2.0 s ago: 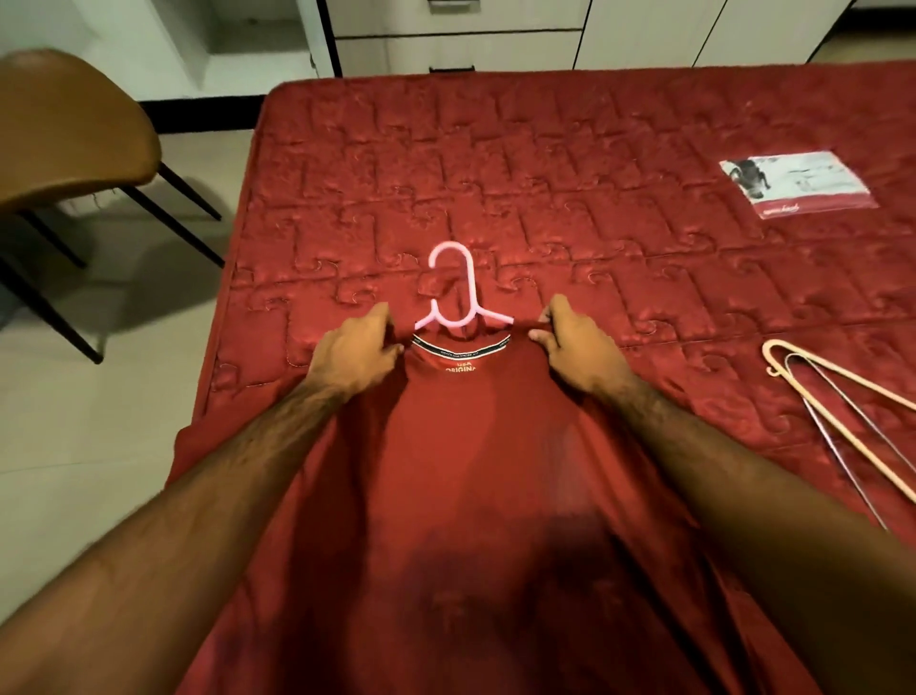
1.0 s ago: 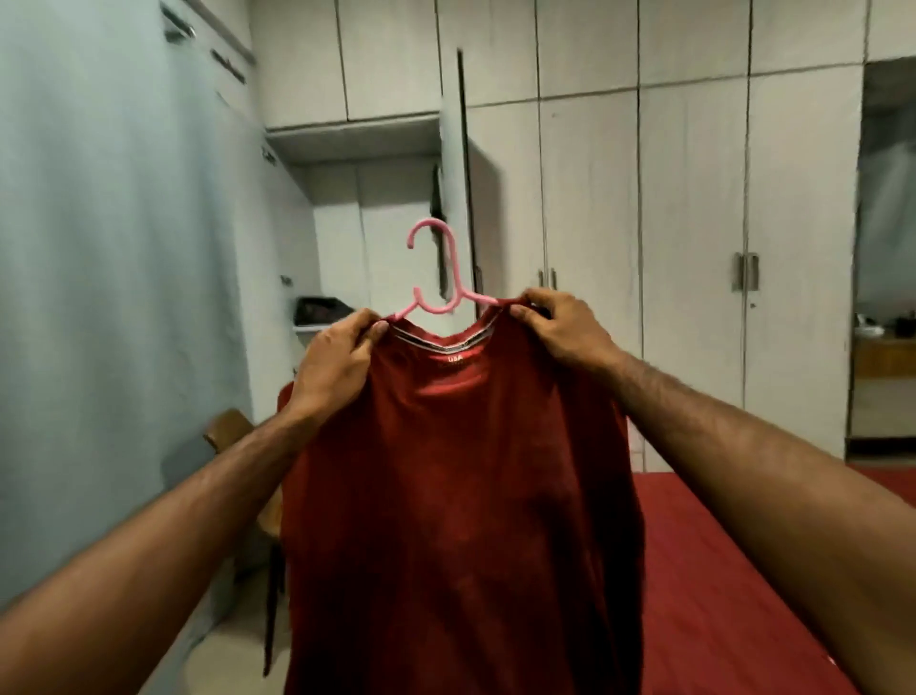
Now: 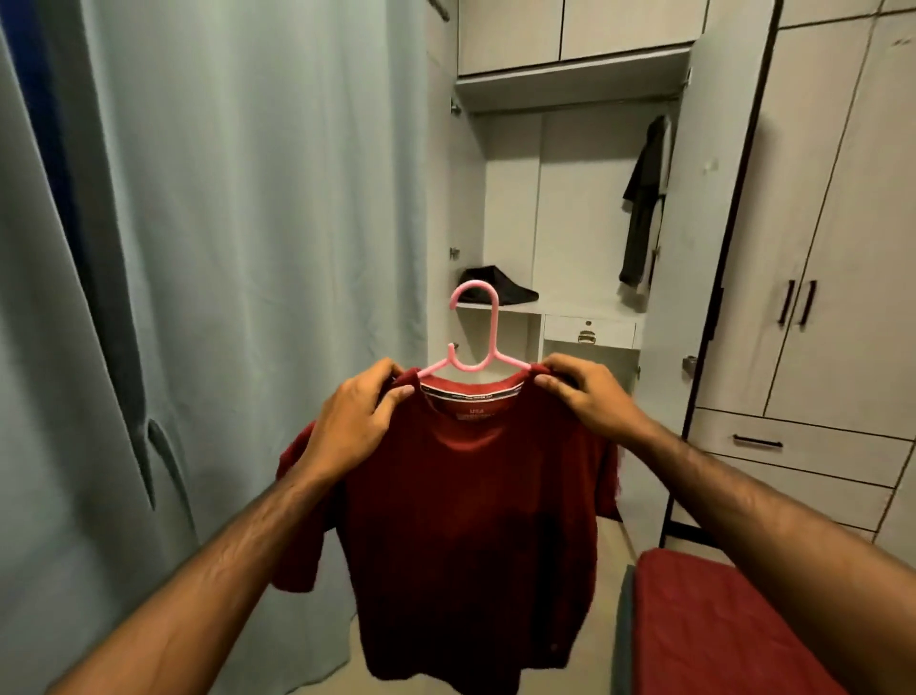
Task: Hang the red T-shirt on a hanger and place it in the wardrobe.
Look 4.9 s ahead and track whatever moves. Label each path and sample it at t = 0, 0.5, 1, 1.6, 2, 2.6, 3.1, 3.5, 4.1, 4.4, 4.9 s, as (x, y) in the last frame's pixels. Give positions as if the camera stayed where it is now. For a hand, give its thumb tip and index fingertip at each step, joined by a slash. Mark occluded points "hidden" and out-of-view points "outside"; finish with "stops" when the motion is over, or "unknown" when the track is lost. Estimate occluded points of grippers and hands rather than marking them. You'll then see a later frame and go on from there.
red T-shirt: (461, 527) (429, 391) (500, 354) (592, 298) (587, 278) (580, 245) (581, 222) (597, 197) (642, 173) (655, 172) (654, 177)
pink plastic hanger: (481, 353) (465, 225) (508, 226) (575, 220) (584, 210) (580, 194) (580, 171) (596, 145) (638, 114) (646, 116) (641, 123)
left hand: (410, 386)/(401, 386) (396, 246)/(391, 245) (460, 243)/(456, 242) (546, 235)/(545, 233) (555, 224)/(555, 221) (559, 215)/(556, 198) (561, 195)/(556, 179) (579, 170)/(573, 157) (635, 145)/(635, 132) (646, 145)/(645, 132) (647, 152)/(644, 138)
right hand: (538, 379)/(531, 380) (515, 250)/(514, 256) (550, 244)/(555, 251) (606, 225)/(610, 231) (610, 215)/(611, 220) (600, 199)/(602, 204) (599, 174)/(602, 177) (609, 148)/(614, 148) (647, 114)/(653, 111) (653, 113)/(659, 111) (646, 129)/(650, 114)

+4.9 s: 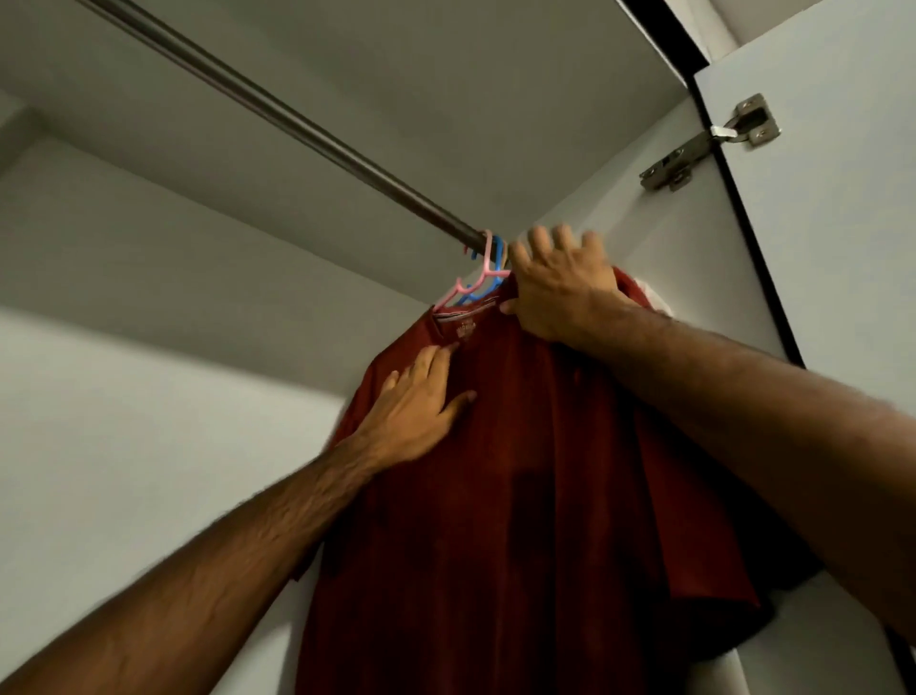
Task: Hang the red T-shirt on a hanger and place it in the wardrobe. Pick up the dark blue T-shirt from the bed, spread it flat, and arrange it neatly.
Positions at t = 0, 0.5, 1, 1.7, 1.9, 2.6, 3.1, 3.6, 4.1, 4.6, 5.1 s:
red T-shirt: (508, 494) (490, 574) (490, 574) hidden hidden hidden hidden hidden hidden hidden hidden
left hand: (474, 388)/(452, 342) outside outside unknown
right hand: (505, 295)/(522, 250) outside/(439, 652) outside unknown

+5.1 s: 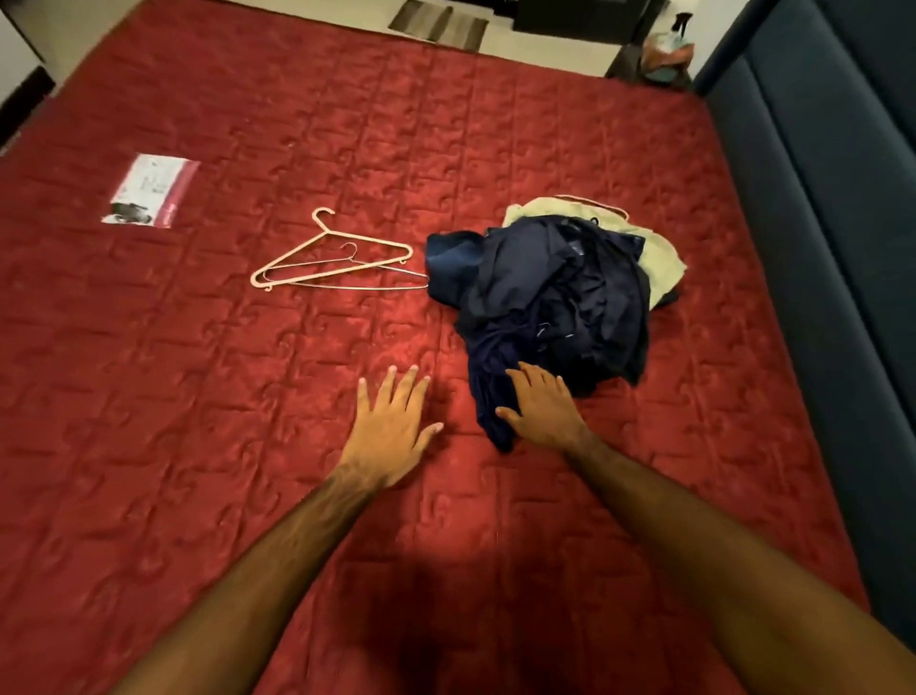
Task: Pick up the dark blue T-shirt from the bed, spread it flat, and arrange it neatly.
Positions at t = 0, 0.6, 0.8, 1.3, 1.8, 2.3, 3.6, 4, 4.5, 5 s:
dark blue T-shirt: (495, 380) (488, 390) (489, 394) (485, 443) (370, 510) outside (334, 631) (504, 677) outside outside
left hand: (439, 425)/(419, 392) (465, 422)/(457, 390) (464, 424)/(456, 392) (497, 435)/(494, 417) (216, 489)/(249, 531) (401, 625)/(406, 550) unknown
right hand: (497, 407)/(511, 367) (485, 372)/(486, 358) (501, 366)/(496, 352) (435, 499)/(433, 505) (445, 435)/(444, 445) (425, 560)/(404, 576) (484, 371)/(419, 377) (448, 558)/(419, 508) (426, 401)/(431, 446) (453, 522)/(400, 520)

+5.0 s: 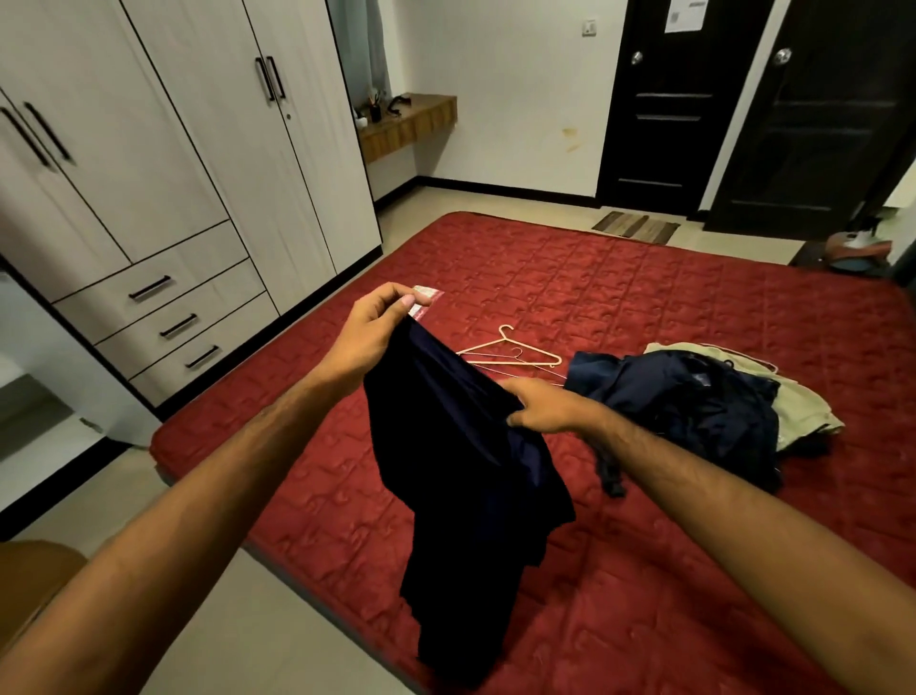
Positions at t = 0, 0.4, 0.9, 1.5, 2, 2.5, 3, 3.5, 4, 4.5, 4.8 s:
dark blue T-shirt: (465, 494) (430, 487) (461, 492) (431, 478) (426, 442) (428, 440) (420, 435) (424, 443) (425, 459) (425, 466) (427, 467)
left hand: (411, 298)/(427, 304) (371, 380)/(363, 358) (331, 382)/(289, 376) (366, 363)/(348, 371) (394, 355)/(388, 355) (402, 356)/(397, 354) (436, 430)/(443, 420) (406, 559)/(411, 536) (355, 547)/(371, 530) (426, 455)/(432, 452) (467, 406)/(473, 382)
right hand: (516, 421)/(492, 411) (548, 364)/(523, 356) (541, 337)/(536, 353) (497, 371)/(498, 381) (482, 364)/(494, 371) (485, 364)/(501, 375) (491, 433)/(506, 439) (461, 509)/(485, 495) (472, 552)/(480, 527) (493, 461)/(493, 456) (511, 417)/(525, 413)

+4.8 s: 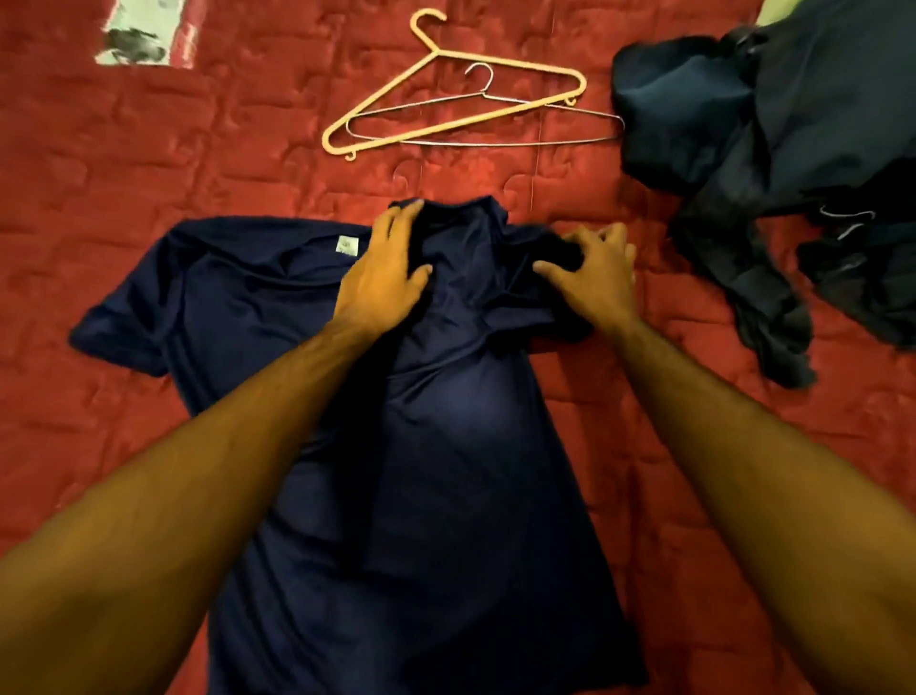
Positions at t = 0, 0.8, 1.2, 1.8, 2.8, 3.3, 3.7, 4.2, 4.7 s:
dark blue T-shirt: (394, 451) (415, 380) (404, 410) (408, 405) (405, 370) (390, 348) (388, 335) (351, 385) outside
left hand: (429, 272)/(420, 205) (440, 197)/(428, 156) (378, 144)/(399, 132) (385, 185)/(403, 142) (327, 230)/(321, 191) (295, 166)/(289, 166) (304, 196)/(276, 177) (291, 257)/(304, 246) (34, 576)/(34, 576)
right hand: (539, 268)/(562, 246) (598, 203)/(615, 187) (516, 373)/(519, 349) (466, 344)/(487, 270) (424, 222)/(421, 177) (428, 175)/(416, 149) (429, 182)/(423, 133) (277, 230)/(303, 252) (82, 656)/(8, 671)

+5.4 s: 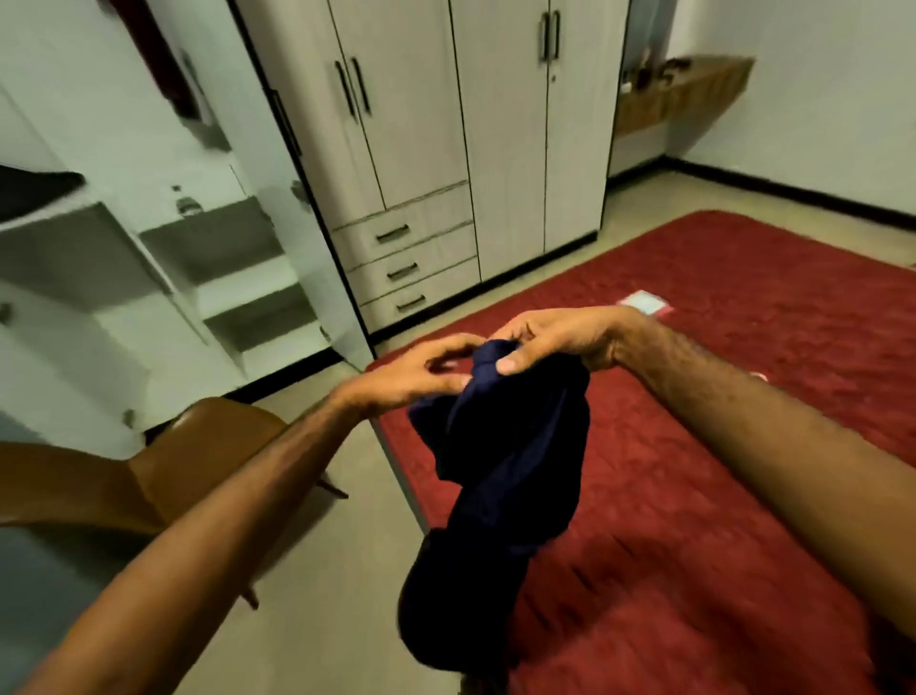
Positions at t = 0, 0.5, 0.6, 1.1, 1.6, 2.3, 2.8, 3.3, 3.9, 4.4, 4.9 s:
dark blue T-shirt: (494, 487) (475, 428) (487, 434) (516, 405) (580, 443) (581, 482) (556, 471) (550, 452) (559, 441) (562, 435) (562, 435)
peach plastic hanger: (759, 377) (759, 377) (759, 377) (759, 377) (759, 377) (759, 377) (759, 377) (759, 377) (759, 377) (759, 377) (742, 390)
left hand: (482, 384)/(493, 351) (373, 325)/(378, 331) (367, 301)/(382, 314) (436, 319)/(427, 294) (471, 388)/(481, 385) (507, 409)/(498, 406) (499, 384)/(490, 384) (527, 372)/(527, 364) (587, 387)/(588, 368) (631, 410)/(624, 389) (633, 413)/(627, 388)
right hand: (498, 376)/(481, 384) (533, 296)/(517, 291) (544, 284)/(540, 289) (603, 216)/(607, 235) (723, 355)/(704, 364) (663, 403)/(664, 403) (626, 396)/(633, 394) (627, 385)/(641, 387) (642, 392)/(634, 376) (709, 411)/(715, 393) (723, 401)/(722, 396)

